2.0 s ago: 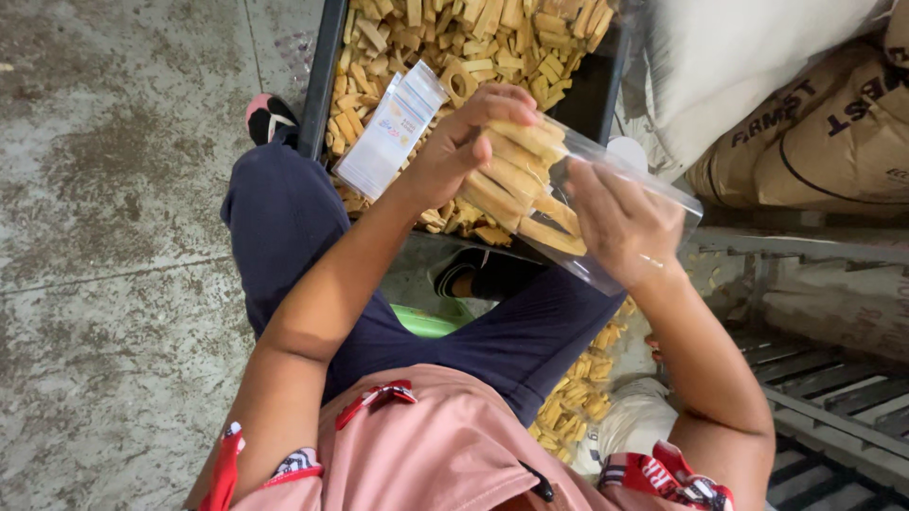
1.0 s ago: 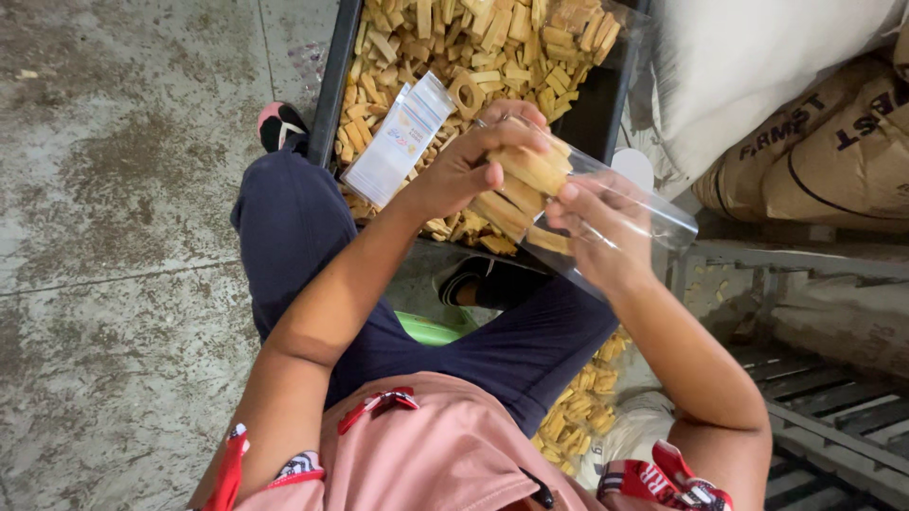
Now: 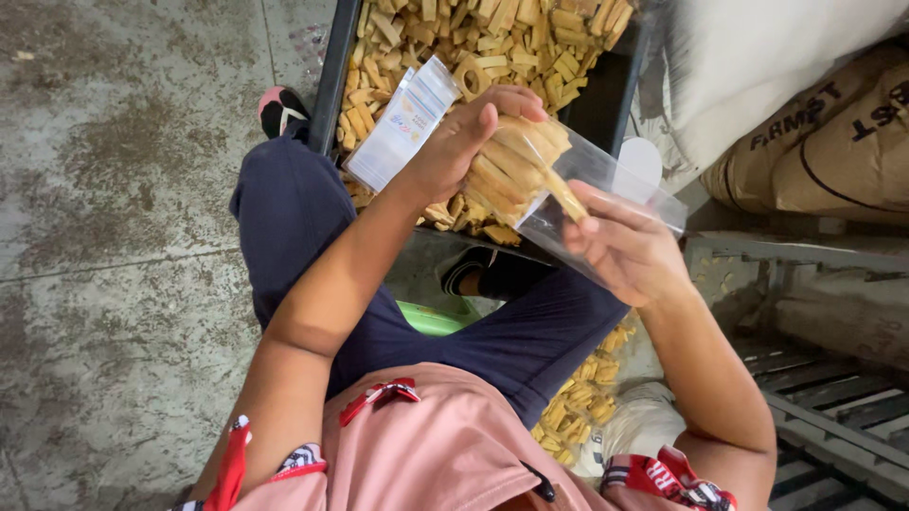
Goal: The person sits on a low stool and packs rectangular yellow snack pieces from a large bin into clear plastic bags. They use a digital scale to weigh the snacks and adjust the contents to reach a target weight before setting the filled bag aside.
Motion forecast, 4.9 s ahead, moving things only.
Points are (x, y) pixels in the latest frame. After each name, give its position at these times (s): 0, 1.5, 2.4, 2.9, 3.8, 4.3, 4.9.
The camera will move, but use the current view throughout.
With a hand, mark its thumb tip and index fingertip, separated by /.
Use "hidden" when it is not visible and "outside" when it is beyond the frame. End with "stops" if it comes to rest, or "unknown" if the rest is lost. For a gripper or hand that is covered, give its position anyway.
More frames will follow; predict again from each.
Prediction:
clear plastic snack bag: (557, 187) (543, 140) (556, 142) (550, 140) (549, 129) stops
left hand: (487, 112)/(535, 122) (466, 79)/(485, 72) (463, 70)/(499, 77) (469, 67)/(499, 69) (458, 61)/(489, 58) (456, 62)/(488, 59) (463, 66)/(494, 62)
right hand: (589, 220)/(570, 190) (492, 184)/(504, 161) (499, 163)/(508, 143) (477, 158)/(485, 138) (469, 166)/(472, 152) (463, 167)/(465, 157) (447, 188)/(448, 183)

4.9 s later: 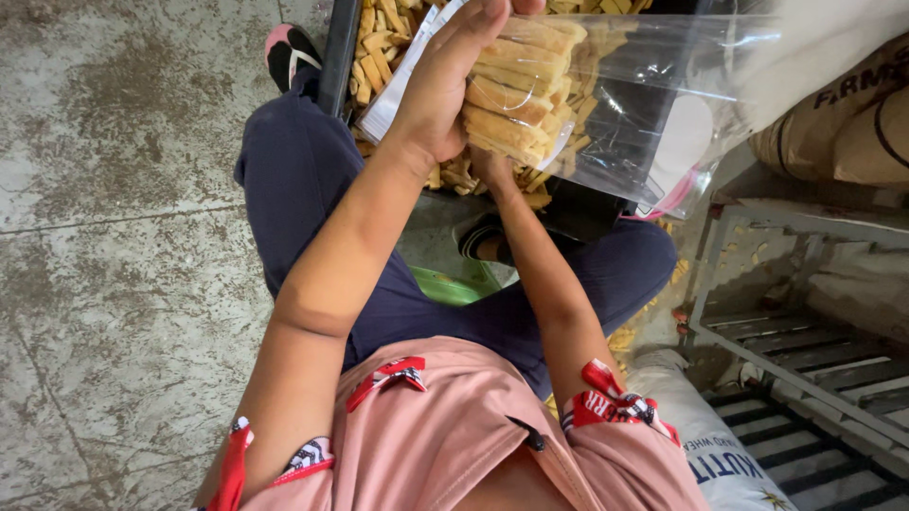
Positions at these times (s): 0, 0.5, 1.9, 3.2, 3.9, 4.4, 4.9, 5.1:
clear plastic snack bag: (591, 102) (595, 118) (583, 205) (577, 172) (544, 86) (575, 137) (567, 219) (571, 236)
yellow snack stick: hidden (480, 193) (563, 191) hidden hidden hidden hidden hidden
yellow snack stick: hidden hidden hidden hidden hidden (703, 234) (567, 204) (570, 218)
left hand: (487, 16)/(527, 10) (489, 15)/(540, 23) (533, 79)/(590, 84) (529, 82)/(562, 59) (416, 6)/(479, 6) (463, 57)/(519, 11) (492, 113)/(583, 73) (491, 141)/(592, 90)
right hand: (463, 146)/(464, 140) (481, 197)/(478, 193) (591, 223)/(582, 196) (571, 204)/(569, 184) (462, 140)/(455, 131) (728, 238)/(738, 224) (596, 243)/(591, 203) (592, 257)/(593, 224)

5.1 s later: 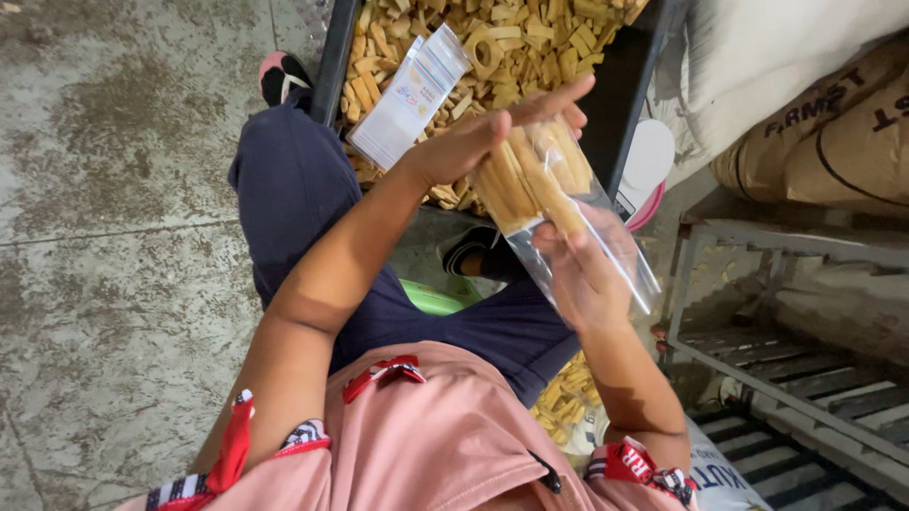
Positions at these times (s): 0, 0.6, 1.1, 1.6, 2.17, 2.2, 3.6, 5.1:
clear plastic snack bag: (561, 210) (566, 231) (562, 216) (587, 150) (487, 68) (487, 67) (507, 67) (516, 69)
left hand: (490, 121)/(572, 87) (531, 196)/(579, 105) (554, 191)/(580, 99) (523, 102)/(550, 71) (380, 21)/(423, 25) (380, 20)/(422, 23) (407, 25)/(445, 25) (421, 29)/(462, 28)
right hand: (579, 237)/(578, 209) (560, 219)/(548, 226) (569, 208)/(551, 217) (567, 189)/(576, 186) (514, 166)/(521, 164) (510, 167)/(520, 166) (510, 144)/(520, 136) (586, 91)/(576, 99)

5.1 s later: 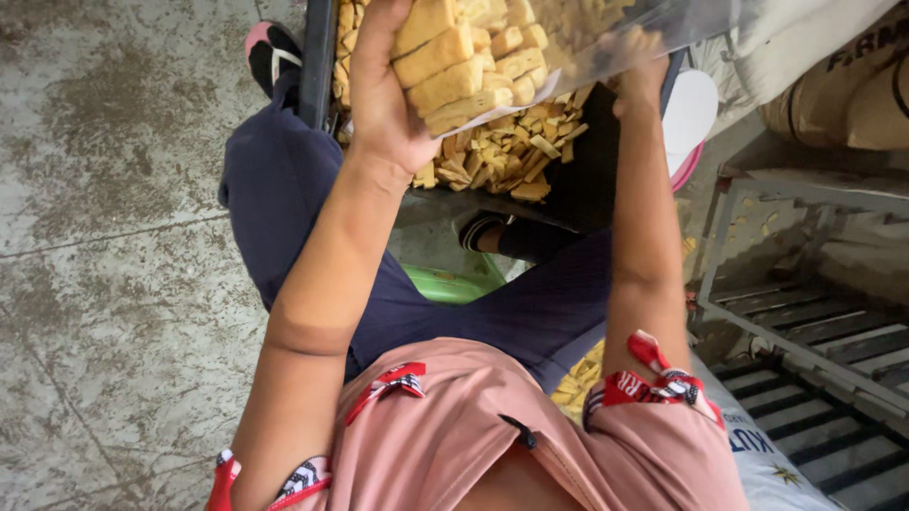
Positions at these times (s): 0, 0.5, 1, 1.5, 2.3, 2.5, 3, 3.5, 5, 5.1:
clear plastic snack bag: (523, 45) (531, 18) (529, 9) (521, 1) (520, 38) (523, 35) (526, 22) (540, 93) (579, 168) (572, 166)
handful of yellow snack sticks: hidden hidden (566, 26) (602, 33) (662, 43) (582, 29) hidden hidden (579, 202) (571, 206)
left hand: (397, 0)/outside outside outside outside outside outside outside (419, 20)/(500, 23) (529, 104)/(579, 131) (533, 106)/(575, 130)
right hand: (614, 34)/(602, 43) (561, 31)/(561, 29) (587, 4)/outside outside (663, 23)/(655, 15) (573, 17)/(570, 17) outside (511, 76)/(503, 66) (576, 245)/(568, 170) (580, 250)/(569, 159)

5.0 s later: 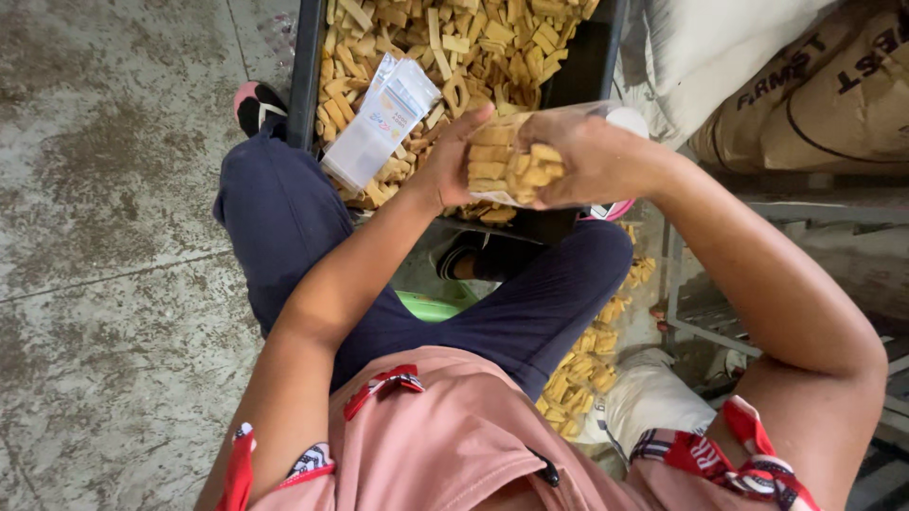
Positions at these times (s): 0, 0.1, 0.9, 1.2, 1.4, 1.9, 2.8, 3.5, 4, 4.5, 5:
clear plastic snack bag: (537, 156) (531, 157) (522, 89) (515, 83) (518, 81) (517, 82) (519, 78) (526, 83) (525, 85) (530, 87) (530, 132)
handful of yellow snack sticks: (537, 170) (531, 174) (522, 87) (513, 79) (518, 75) (520, 78) (517, 74) (524, 84) (523, 85) (528, 87) (520, 134)
handful of yellow snack sticks: hidden hidden hidden hidden hidden (532, 155) (521, 177) (503, 167) (499, 166) (523, 151) (569, 124)
left hand: (489, 108)/(532, 127) (492, 111)/(529, 129) (451, 37)/(498, 47) (440, 25)/(488, 34) (438, 22)/(492, 35) (445, 31)/(489, 45) (442, 24)/(489, 34) (456, 32)/(496, 41) (459, 32)/(499, 43) (466, 35)/(506, 45) (477, 60)/(521, 92)
right hand: (540, 206)/(524, 147) (543, 209)/(524, 138) (548, 141)/(547, 120) (521, 163)/(521, 147) (513, 177)/(522, 161) (529, 138)/(527, 134) (512, 167)/(520, 172) (488, 157)/(505, 160) (488, 166)/(499, 169) (491, 145)/(504, 147) (490, 148)/(490, 138)

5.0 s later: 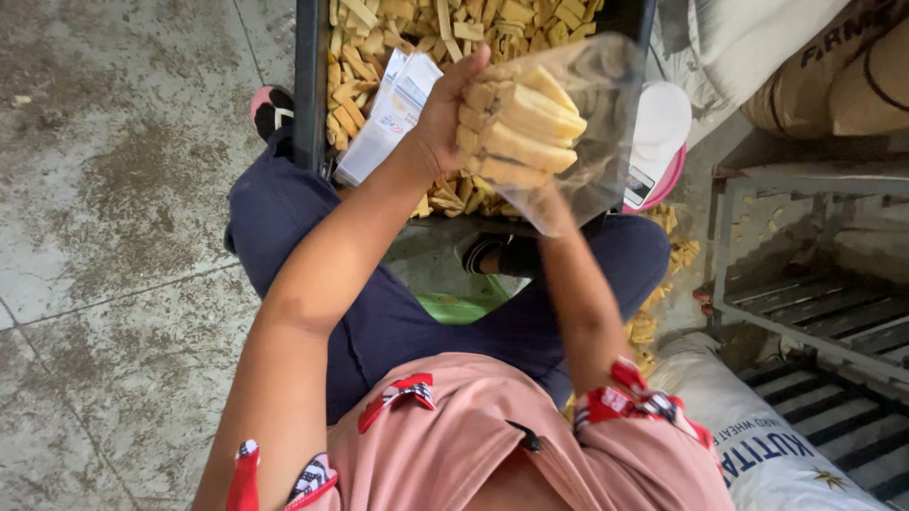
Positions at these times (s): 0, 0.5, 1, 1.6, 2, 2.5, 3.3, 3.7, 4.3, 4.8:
clear plastic snack bag: (543, 128) (550, 91) (553, 129) (550, 137) (549, 140) (548, 141) (556, 115) (679, 152) (680, 116) (679, 127)
handful of yellow snack sticks: (531, 131) (546, 104) hidden hidden hidden hidden hidden hidden hidden hidden
handful of yellow snack sticks: (595, 105) (721, 43) (569, 146) (545, 163) (546, 156) (559, 155) (554, 132) (691, 129) (693, 112) (688, 122)
left hand: (479, 48)/(532, 81) (484, 48)/(536, 65) (492, 62)/(553, 94) (483, 66)/(550, 90) (496, 75)/(550, 106) (491, 74)/(548, 104) (471, 59)/(562, 89) (474, 79)/(507, 105) (490, 145)/(491, 143) (492, 175)/(483, 147)
right hand: (508, 129)/(508, 116) (703, 47)/outside (604, 184)/(557, 91) (592, 159)/(551, 106) (567, 170)/(557, 140) (602, 154)/(605, 140) (608, 200)/(623, 186) (782, 155)/(803, 162) (710, 144)/(708, 146) (643, 176)/(645, 183)

